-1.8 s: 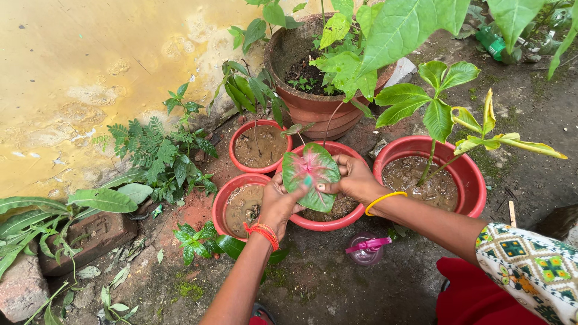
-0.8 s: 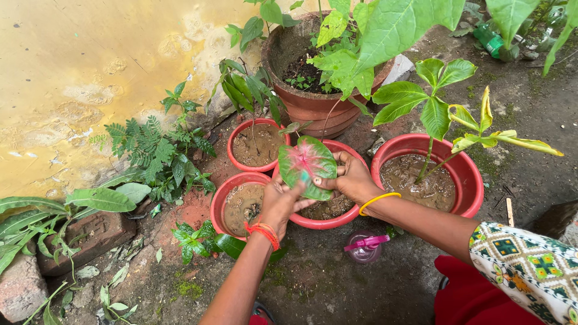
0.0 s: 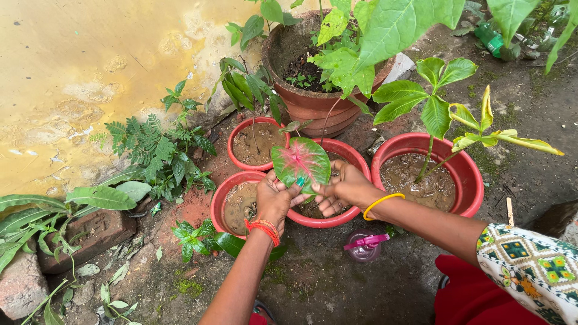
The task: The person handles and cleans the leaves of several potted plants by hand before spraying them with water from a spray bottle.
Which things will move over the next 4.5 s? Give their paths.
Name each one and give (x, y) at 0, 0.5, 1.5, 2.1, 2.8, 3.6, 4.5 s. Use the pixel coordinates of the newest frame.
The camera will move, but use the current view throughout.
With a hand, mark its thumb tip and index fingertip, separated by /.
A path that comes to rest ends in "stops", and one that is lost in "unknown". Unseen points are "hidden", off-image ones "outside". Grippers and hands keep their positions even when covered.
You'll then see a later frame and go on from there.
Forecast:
green and pink caladium leaf: (301, 164) (307, 167) (314, 184) (319, 189) (321, 191) (319, 194) (314, 195)
left hand: (298, 185)/(294, 166) (305, 198)/(296, 168) (299, 196)/(295, 170) (303, 195)/(304, 171) (312, 192)/(307, 167) (303, 172)/(306, 178) (294, 168)/(301, 173)
right hand: (314, 187)/(321, 171) (318, 188)/(318, 168) (321, 183)/(318, 166) (315, 188)/(319, 148) (318, 164)/(317, 167) (320, 162)/(318, 169) (322, 156)/(324, 166)

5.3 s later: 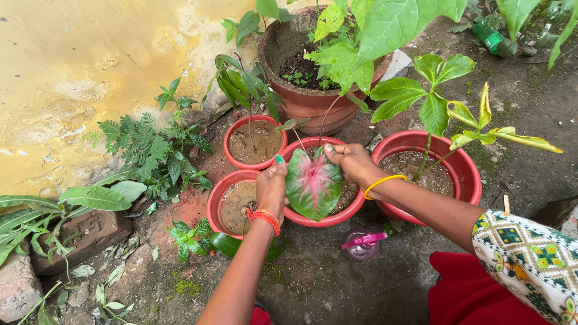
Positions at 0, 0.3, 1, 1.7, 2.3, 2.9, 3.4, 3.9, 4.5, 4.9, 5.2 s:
green and pink caladium leaf: (313, 185) (311, 186) (315, 181) (316, 179) (309, 173) (309, 169) (304, 168) (299, 165) (298, 164) (303, 168) (306, 172)
left hand: (280, 158)/(293, 170) (296, 172)/(297, 171) (296, 175)/(295, 167) (303, 180)/(306, 169) (291, 174)/(295, 165) (290, 167)/(293, 164) (304, 186)/(298, 167) (296, 183)/(289, 166) (294, 183)/(287, 164) (297, 192)/(285, 163) (275, 173)/(266, 160)
right hand: (324, 148)/(321, 163) (316, 168)/(317, 161) (317, 164)/(318, 161) (314, 174)/(316, 155) (317, 164)/(317, 159) (318, 168)/(316, 162) (313, 173)/(312, 163) (317, 165)/(317, 161) (320, 203)/(311, 163) (320, 183)/(319, 164) (321, 188)/(317, 169)

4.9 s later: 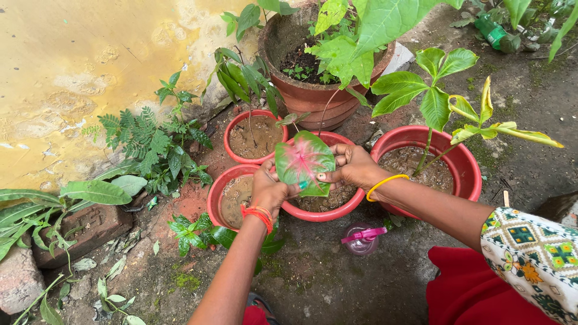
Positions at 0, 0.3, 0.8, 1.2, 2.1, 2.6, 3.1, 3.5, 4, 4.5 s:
green and pink caladium leaf: (304, 162) (307, 167) (310, 183) (313, 182) (313, 185) (314, 183) (314, 181) (313, 180) (309, 174) (307, 169)
left hand: (298, 187)/(287, 157) (277, 167)/(268, 154) (299, 172)/(299, 160) (299, 167)/(301, 161) (306, 168)/(301, 155) (293, 149)/(295, 162) (295, 155)/(298, 154) (297, 161)/(295, 157) (292, 163)/(285, 154) (289, 168)/(283, 159)
right hand: (322, 178)/(321, 159) (323, 183)/(319, 163) (315, 177)/(317, 136) (310, 177)/(313, 136) (313, 163)/(314, 158) (314, 161)/(313, 157) (319, 142)/(312, 152) (319, 150)/(322, 154) (319, 149)/(321, 153) (323, 146)/(320, 153)

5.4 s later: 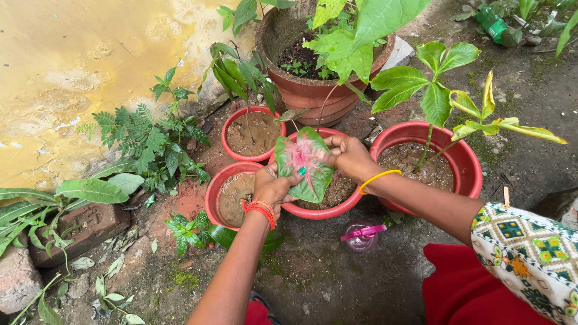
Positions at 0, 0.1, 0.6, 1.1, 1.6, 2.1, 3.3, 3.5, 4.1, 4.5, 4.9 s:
green and pink caladium leaf: (304, 164) (303, 164) (302, 159) (303, 158) (295, 157) (294, 157) (306, 176) stops
left hand: (301, 174)/(298, 166) (300, 173)/(297, 163) (299, 168)/(296, 158) (300, 169)/(297, 160) (298, 167)/(297, 161) (300, 185)/(294, 158) (290, 194)/(289, 162) (295, 188)/(292, 160) (297, 188)/(289, 157) (299, 186)/(278, 146) (299, 185)/(283, 148)
right hand: (316, 153)/(314, 148) (317, 147)/(315, 148) (313, 172)/(315, 154) (317, 192)/(315, 169) (314, 156)/(308, 168) (316, 182)/(307, 167) (309, 165)/(308, 148) (307, 179)/(300, 147) (299, 176)/(302, 134) (300, 176)/(305, 134) (303, 161)/(306, 130)

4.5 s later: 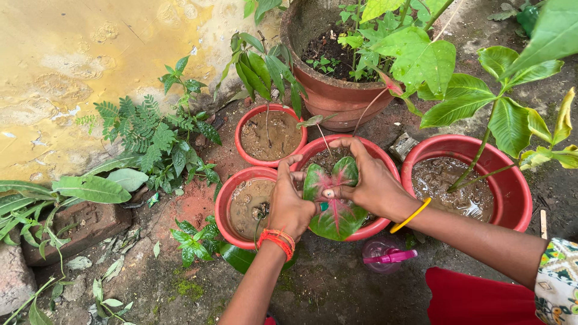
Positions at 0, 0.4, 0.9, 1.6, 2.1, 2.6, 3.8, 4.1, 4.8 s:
green and pink caladium leaf: (334, 200) (334, 198) (332, 209) (335, 207) (335, 201) (332, 204) (330, 186) (333, 183) (343, 181)
left hand: (323, 205)/(301, 157) (323, 204)/(306, 160) (327, 201)/(320, 168) (326, 181)/(326, 176) (313, 166)/(321, 178) (318, 174)/(319, 176) (305, 173)/(309, 163) (304, 177)/(310, 167) (319, 184)/(318, 171)
right hand: (326, 195)/(333, 147) (331, 179)/(337, 144) (330, 190)/(331, 149) (338, 181)/(338, 144) (345, 166)/(343, 141) (339, 168)/(337, 146) (342, 172)/(344, 160) (354, 148)/(346, 162) (364, 170)/(360, 170)

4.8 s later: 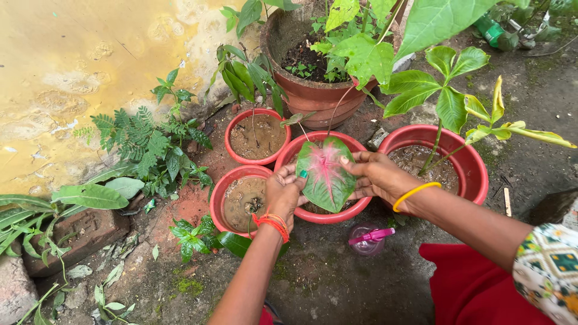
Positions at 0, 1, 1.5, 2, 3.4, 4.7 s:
green and pink caladium leaf: (326, 173) (316, 168) (321, 164) (316, 160) (316, 178) (326, 180)
left hand: (305, 178)/(303, 167) (315, 186)/(313, 170) (302, 176)/(309, 179) (320, 191)/(317, 174) (303, 173)/(299, 155) (309, 168)/(298, 147)
right hand: (342, 162)/(341, 163) (339, 158)/(333, 162) (345, 161)/(338, 160) (327, 181)/(331, 163) (325, 181)/(333, 156) (331, 169)/(335, 136)

